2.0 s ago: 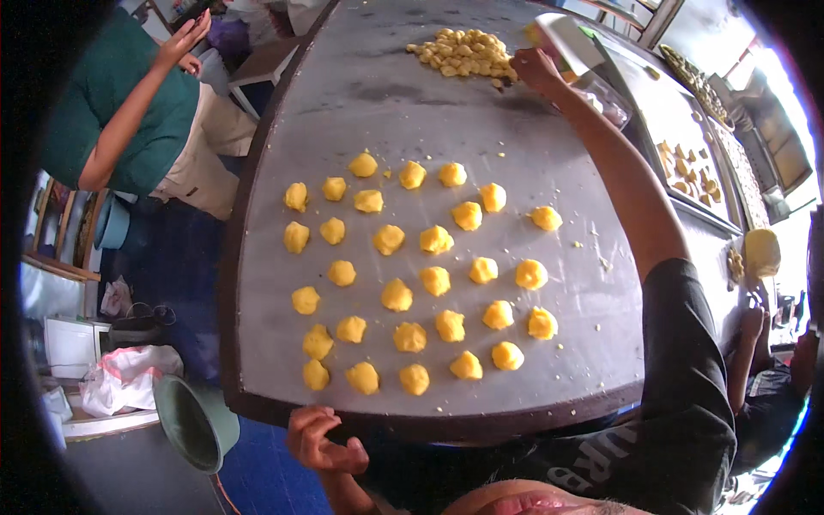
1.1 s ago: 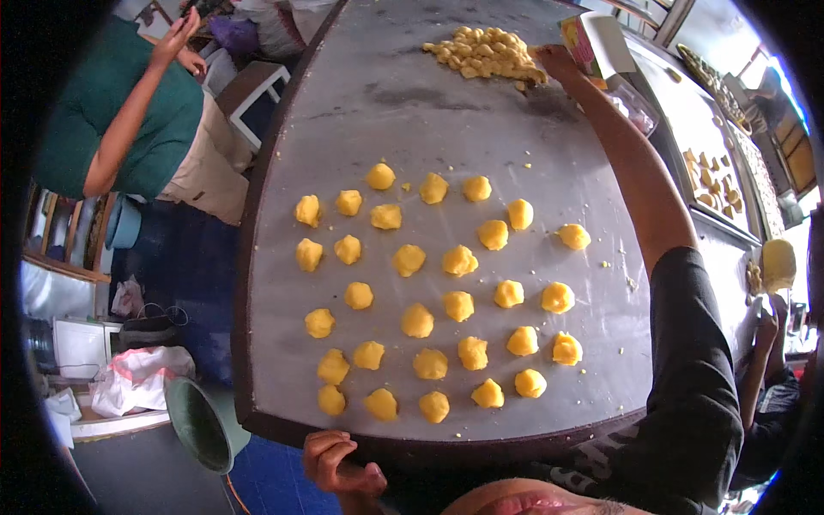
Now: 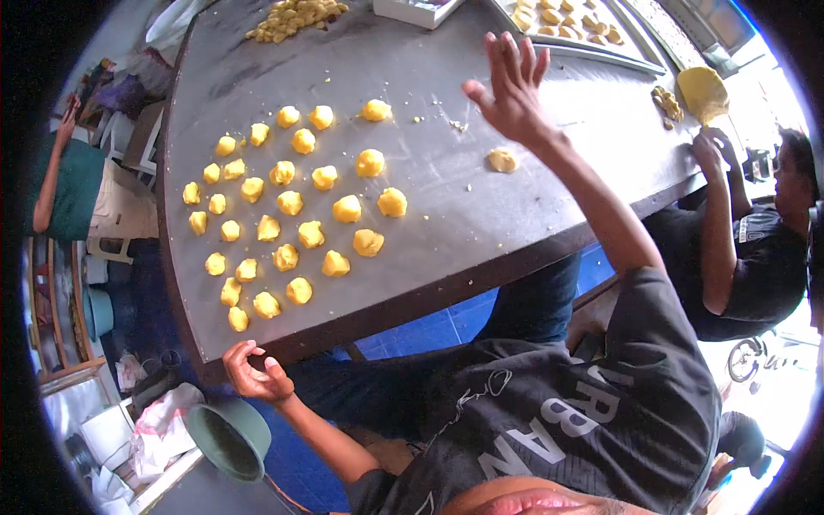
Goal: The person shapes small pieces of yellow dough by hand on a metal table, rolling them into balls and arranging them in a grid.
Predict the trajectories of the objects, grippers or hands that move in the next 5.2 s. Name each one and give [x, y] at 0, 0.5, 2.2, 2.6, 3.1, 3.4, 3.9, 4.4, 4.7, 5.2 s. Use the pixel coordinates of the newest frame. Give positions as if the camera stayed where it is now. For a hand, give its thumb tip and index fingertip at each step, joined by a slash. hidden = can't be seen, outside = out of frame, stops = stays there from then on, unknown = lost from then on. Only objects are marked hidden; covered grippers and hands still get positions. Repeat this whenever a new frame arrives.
pale dough piece (wrapper): [502, 161] [502, 161] [502, 162] [507, 163] [407, 283] [380, 279] [370, 262] [361, 283] [368, 284] [373, 281]
yellow dough ball: [376, 111] [376, 111] [376, 111] [376, 111] [376, 111] [376, 111] [380, 104] [358, 278] [369, 277] [375, 270]
left hand: [267, 358]/[251, 345] [271, 358]/[253, 345] [262, 361]/[249, 351] [285, 342]/[273, 338] [444, 245]/[428, 233] [420, 248]/[410, 237] [394, 224]/[380, 245] [395, 242]/[381, 239] [400, 238]/[381, 254] [400, 243]/[384, 253]
right hand: [445, 116]/[462, 65] [452, 116]/[469, 66] [505, 145]/[487, 117] [511, 149]/[496, 128] [418, 249]/[384, 218] [397, 250]/[362, 230] [366, 123]/[368, 104] [364, 291]/[345, 251] [369, 284]/[359, 211] [363, 301]/[351, 199]

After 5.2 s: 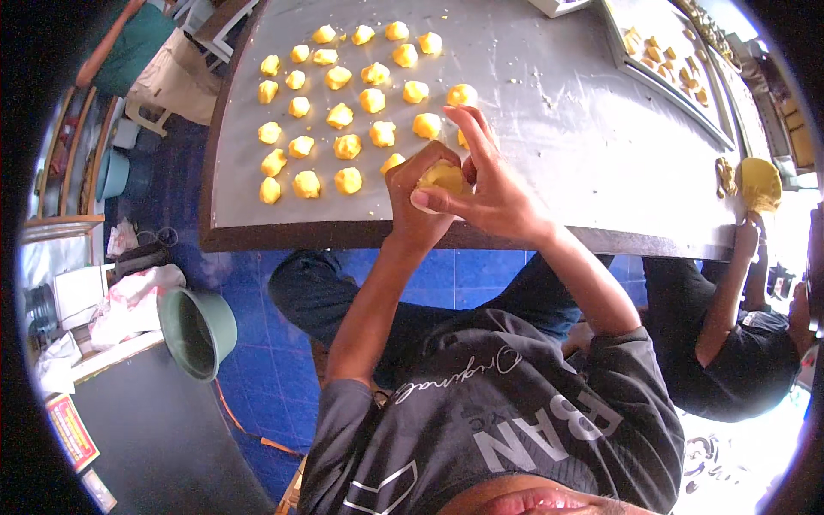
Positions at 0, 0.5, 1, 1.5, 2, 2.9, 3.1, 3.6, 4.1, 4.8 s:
yellow dough ball: [440, 182] [437, 188] [439, 187] [436, 184] [435, 200] [430, 187] [433, 191] [429, 198] [433, 205] [439, 186]
left hand: [469, 170]/[451, 172] [470, 170]/[449, 172] [471, 176]/[452, 171] [475, 168]/[449, 168] [475, 173]/[449, 174] [474, 176]/[453, 164] [481, 185]/[459, 166] [486, 188]/[466, 178] [491, 196]/[470, 186] [480, 180]/[461, 175]
right hand: [419, 204]/[446, 110] [440, 209]/[452, 109] [432, 197]/[439, 107] [439, 205]/[447, 94] [431, 193]/[448, 112] [457, 228]/[443, 145] [453, 217]/[431, 152] [437, 194]/[442, 80] [436, 202]/[436, 90] [435, 208]/[456, 110]

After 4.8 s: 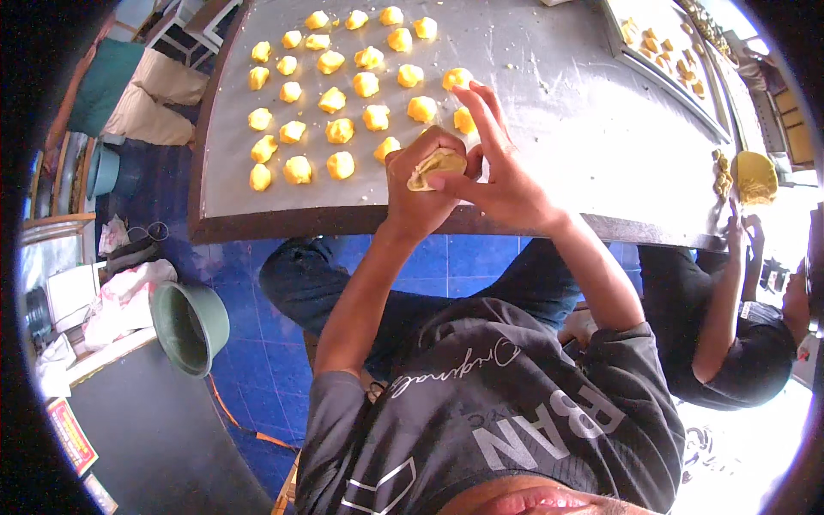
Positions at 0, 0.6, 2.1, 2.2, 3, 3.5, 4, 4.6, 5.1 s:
left hand: [478, 163]/[459, 157] [474, 157]/[451, 155] [480, 165]/[443, 150] [482, 168]/[437, 144] [470, 156]/[429, 136] [475, 160]/[440, 149] [483, 167]/[443, 156] [466, 151]/[425, 143] [474, 158]/[429, 145]
right hand: [433, 190]/[455, 91] [431, 181]/[473, 90] [469, 176]/[480, 104] [463, 188]/[469, 140] [445, 195]/[443, 163] [452, 189]/[467, 111] [448, 171]/[465, 102] [412, 228]/[432, 171] [423, 217]/[440, 151]

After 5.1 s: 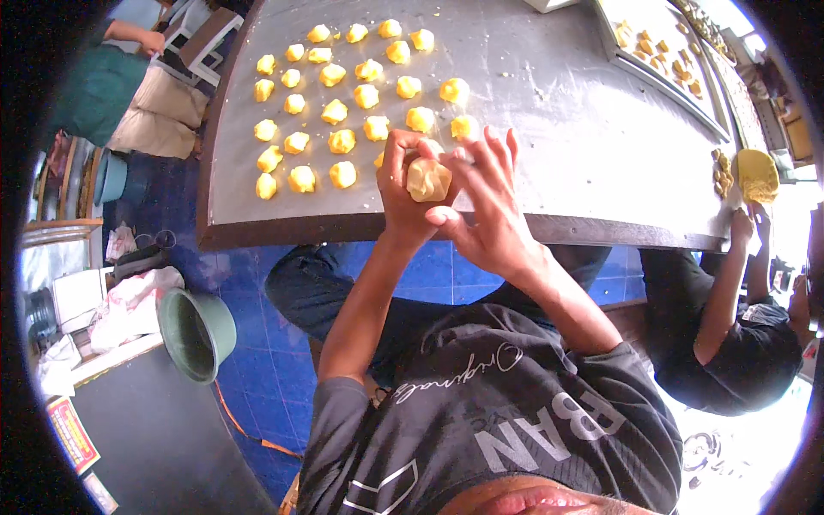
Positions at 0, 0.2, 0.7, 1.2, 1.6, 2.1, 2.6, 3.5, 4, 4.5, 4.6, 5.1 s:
pale dough piece (wrapper): [427, 180] [423, 180] [429, 177] [427, 171] [430, 167] [437, 165] [437, 166] [443, 173] [453, 177] [528, 144] [534, 146] [514, 130]
left hand: [468, 165]/[425, 153] [463, 164]/[422, 152] [468, 164]/[426, 153] [458, 151]/[426, 147] [459, 151]/[430, 147] [465, 153]/[433, 144] [465, 151]/[433, 144] [482, 169]/[446, 148] [490, 179]/[461, 157] [524, 163]/[527, 114] [525, 161]/[542, 117] [522, 140]/[525, 123]
right hand: [419, 221]/[435, 158] [409, 235]/[424, 171] [421, 247]/[431, 183] [415, 241]/[422, 184] [419, 233]/[427, 180] [428, 185]/[454, 119] [433, 182]/[463, 118] [459, 160]/[479, 106] [486, 148]/[491, 108] [624, 159]/[628, 134] [624, 160]/[632, 137] [614, 155]/[629, 133]

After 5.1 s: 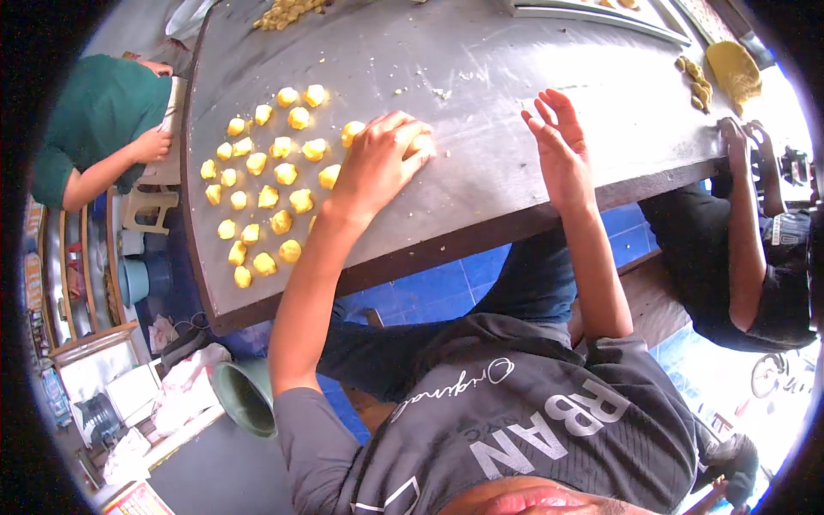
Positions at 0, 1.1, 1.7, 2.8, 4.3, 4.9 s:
pale dough piece (wrapper): [418, 149] [414, 131] [416, 128] [410, 127] [426, 129] [420, 129]
left hand: [430, 156]/[428, 135] [422, 141]/[425, 120] [440, 142]/[427, 85] [434, 120]/[394, 54] [244, 281]/[204, 260] [256, 289]/[207, 272]
right hand: [534, 126]/[548, 90] [524, 129]/[535, 95] [523, 131]/[537, 97] [523, 121]/[537, 88] [364, 104]/[376, 63] [414, 150]/[399, 100]

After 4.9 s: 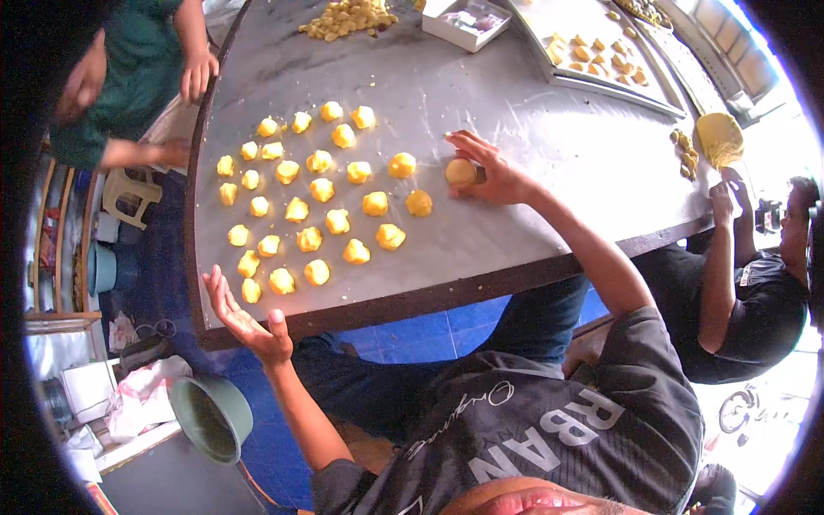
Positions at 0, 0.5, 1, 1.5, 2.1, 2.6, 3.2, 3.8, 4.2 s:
pale dough piece (wrapper): [461, 173] [460, 178] [456, 178] [502, 151] [528, 150] [538, 146] [545, 131] [546, 137] hidden
left hand: [280, 307]/[220, 277] [281, 309]/[232, 279] [291, 315]/[244, 278] [287, 314]/[247, 283] [287, 309]/[248, 279] [289, 309]/[247, 277] [290, 309]/[236, 280] stops
right hand: [453, 191]/[446, 141] [461, 191]/[446, 174] [465, 195]/[451, 177] [505, 167]/[496, 149] [519, 151]/[525, 130] [526, 154]/[535, 116] [536, 132]/[545, 102] [534, 134]/[537, 115] [530, 131]/[541, 110]

